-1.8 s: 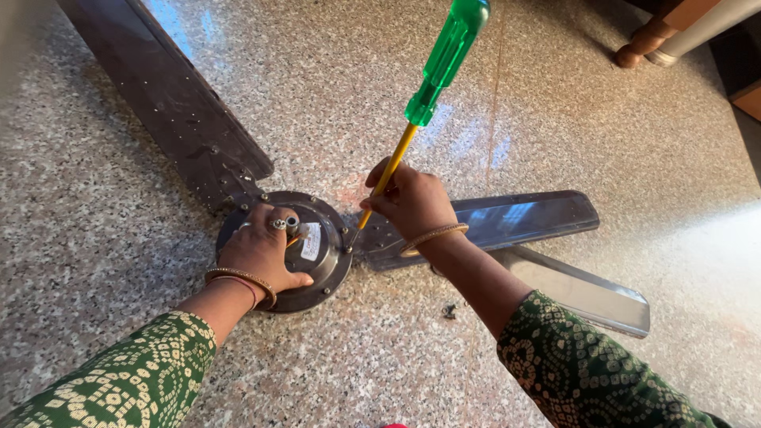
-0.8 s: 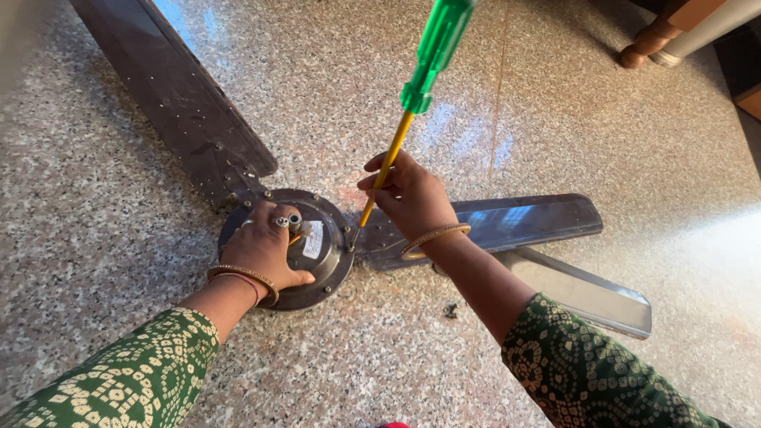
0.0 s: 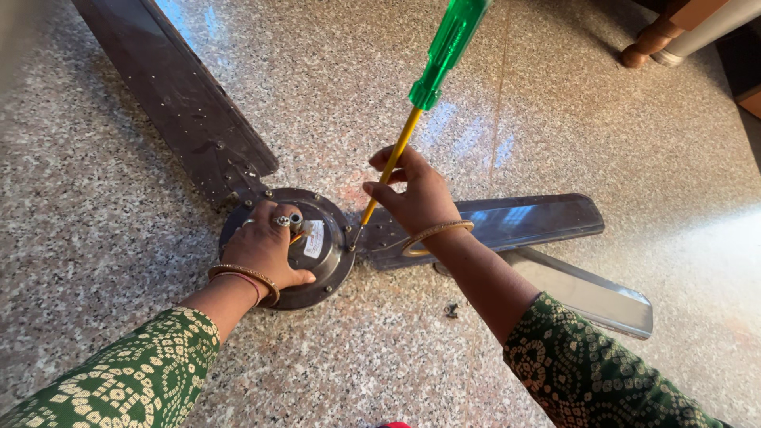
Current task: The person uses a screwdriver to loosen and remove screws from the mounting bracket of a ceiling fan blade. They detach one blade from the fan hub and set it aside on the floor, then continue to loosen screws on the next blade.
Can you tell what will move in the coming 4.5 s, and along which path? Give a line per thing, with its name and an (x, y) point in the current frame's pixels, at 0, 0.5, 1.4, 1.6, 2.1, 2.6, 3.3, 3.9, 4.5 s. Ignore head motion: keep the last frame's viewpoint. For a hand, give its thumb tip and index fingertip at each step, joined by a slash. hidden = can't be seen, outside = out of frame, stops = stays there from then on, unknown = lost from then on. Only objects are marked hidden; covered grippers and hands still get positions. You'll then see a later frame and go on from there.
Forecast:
green-handled screwdriver with yellow shaft: (420, 107) (409, 107) (417, 113) (425, 117) (421, 110) (430, 113) (430, 116) (448, 114) (461, 122)
left hand: (309, 280)/(291, 212) (309, 280)/(292, 213) (308, 280)/(292, 213) (308, 280)/(292, 213) (310, 285)/(314, 191) (329, 260)/(348, 246) stops
right hand: (367, 187)/(380, 162) (376, 182)/(377, 157) (370, 193)/(382, 173) (377, 186)/(385, 168) (371, 186)/(380, 164) (382, 182)/(385, 158) (382, 180)/(388, 164) (394, 177)/(400, 159) (422, 185)/(425, 176)

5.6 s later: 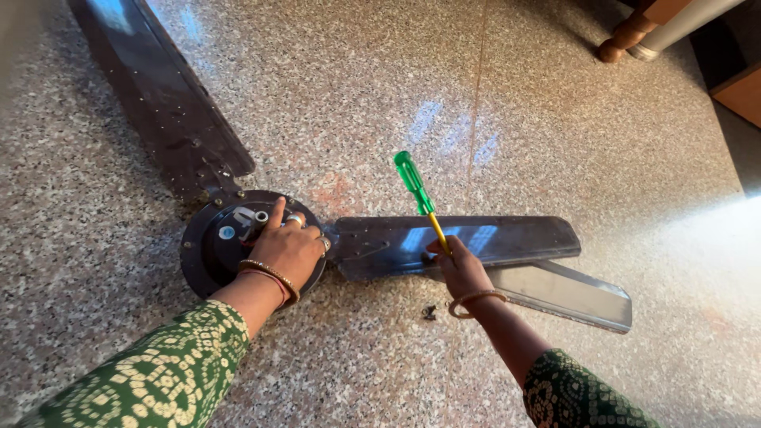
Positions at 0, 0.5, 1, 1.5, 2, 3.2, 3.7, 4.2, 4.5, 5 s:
green-handled screwdriver with yellow shaft: (429, 212) (426, 211) (428, 214) (421, 219) (438, 237) (482, 269) stops
left hand: (314, 246)/(317, 250) (319, 244)/(325, 245) (315, 242)/(324, 233) (317, 242)/(322, 233) (321, 245)/(322, 234) (320, 253)/(320, 244) (324, 253)/(324, 243) (353, 261)/(347, 255) (386, 276)/(381, 271) (372, 275)/(376, 269)
right hand: (440, 252)/(433, 246) (438, 247)/(434, 241) (439, 250)/(435, 245) (438, 253)/(432, 245) (453, 253)/(453, 244) (491, 299)/(493, 294) (485, 300)/(495, 289) (451, 264)/(436, 268) (396, 268)/(370, 276) (414, 266)/(381, 272)

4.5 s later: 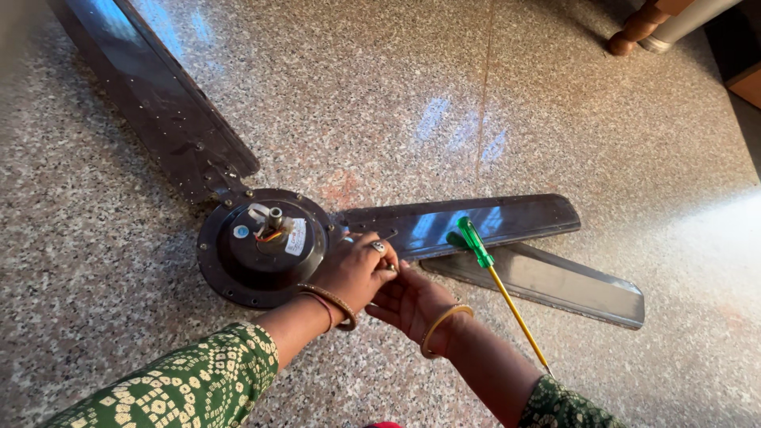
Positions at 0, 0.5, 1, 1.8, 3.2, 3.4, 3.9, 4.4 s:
green-handled screwdriver with yellow shaft: (492, 271) (492, 271) (492, 271) (492, 271) (490, 265) (488, 255) (470, 213) (521, 115)
left hand: (393, 273)/(389, 267) (380, 271)/(383, 265) (378, 272)/(384, 263) (377, 297)/(381, 270) (368, 272)/(380, 247) (357, 259)/(367, 233) (295, 232)/(309, 214) (292, 253)/(296, 195)
right hand: (403, 264)/(377, 272) (421, 262)/(388, 268) (429, 277)/(417, 273) (459, 290)/(453, 284) (500, 285)/(494, 263) (496, 276)/(492, 255) (479, 237)/(479, 213) (498, 130)/(495, 115)

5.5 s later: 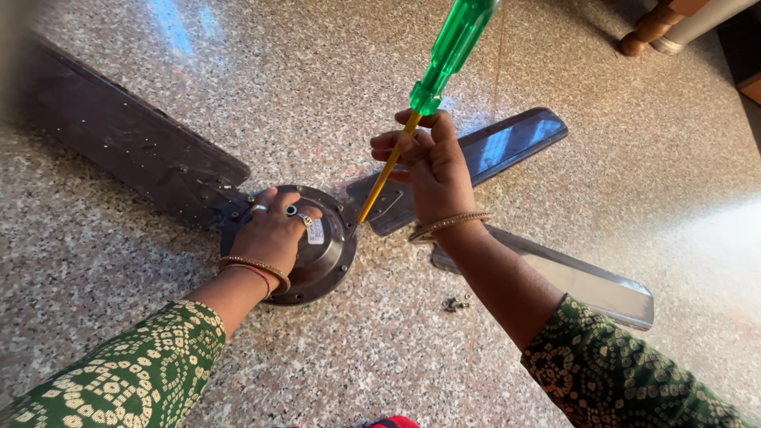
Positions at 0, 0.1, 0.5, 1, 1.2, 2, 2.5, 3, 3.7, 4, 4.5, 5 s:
green-handled screwdriver with yellow shaft: (419, 112) (421, 110) (431, 97) (421, 100) (420, 103) (403, 113) (391, 121) (423, 107) (428, 119) (427, 116) (398, 117) (396, 104)
left hand: (292, 228)/(317, 216) (291, 230)/(315, 217) (318, 271)/(316, 220) (310, 277)/(316, 220) (308, 278)/(317, 220) (305, 278)/(316, 219) (308, 277)/(318, 220) (306, 280)/(318, 224) (307, 285)/(320, 222) (305, 286)/(317, 226) (297, 288)/(318, 228) (295, 287)/(313, 226)
right hand: (405, 136)/(401, 121) (406, 134)/(404, 120) (414, 120)/(413, 104) (410, 124)/(404, 107) (408, 125)/(403, 107) (397, 137)/(388, 117) (386, 140)/(377, 121) (447, 67)/(436, 57) (427, 59)/(422, 100) (423, 59)/(427, 94) (381, 72)/(393, 105) (382, 73)/(396, 70)

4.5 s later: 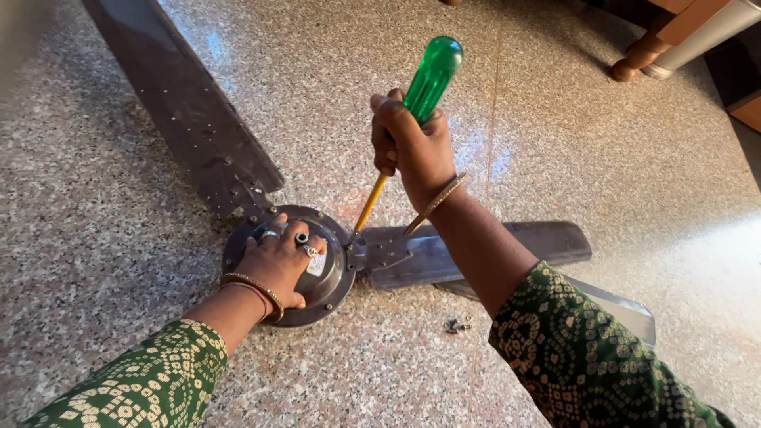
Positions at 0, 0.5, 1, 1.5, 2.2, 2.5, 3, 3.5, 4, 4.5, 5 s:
green-handled screwdriver with yellow shaft: (398, 143) (396, 131) (393, 128) (386, 124) (376, 117) (386, 119) (377, 120) (399, 127) (401, 123) (374, 119) (390, 127)
right hand: (382, 102)/(394, 133) (383, 103)/(396, 99) (374, 104)/(398, 86) (369, 125)/(378, 92) (360, 125)/(396, 98) (370, 120)/(402, 104) (368, 126)/(373, 100) (364, 123)/(390, 99) (372, 118)/(412, 108) (361, 129)/(360, 95) (363, 127)/(404, 105)

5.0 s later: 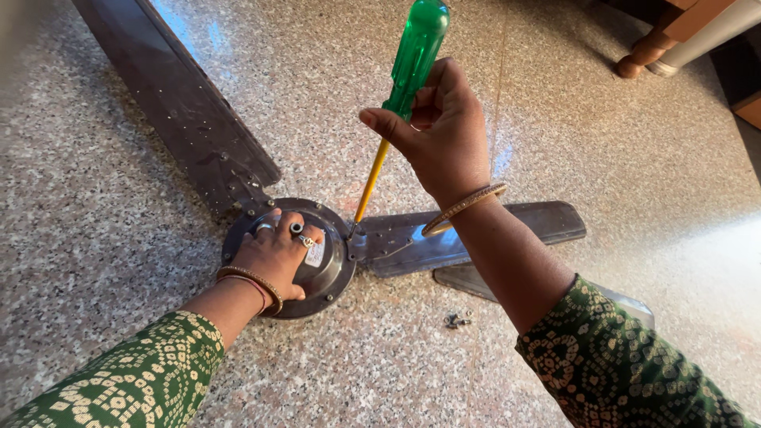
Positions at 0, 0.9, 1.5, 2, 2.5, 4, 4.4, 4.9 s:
green-handled screwdriver with yellow shaft: (395, 117) (403, 117) (386, 117) (382, 118) (416, 105) (397, 124) (393, 123) (395, 139)
left hand: (301, 298)/(317, 239) (300, 298)/(316, 239) (301, 298)/(316, 238) (301, 298)/(316, 238) (300, 297)/(313, 238) (339, 203)/(310, 139) (401, 141)/(390, 105) (401, 158)/(392, 145)
right hand: (367, 116)/(410, 94) (365, 106)/(396, 85) (362, 125)/(370, 88) (374, 131)/(359, 95) (401, 69)/(452, 32) (388, 113)/(379, 108) (368, 174)/(365, 155) (405, 294)/(394, 259)

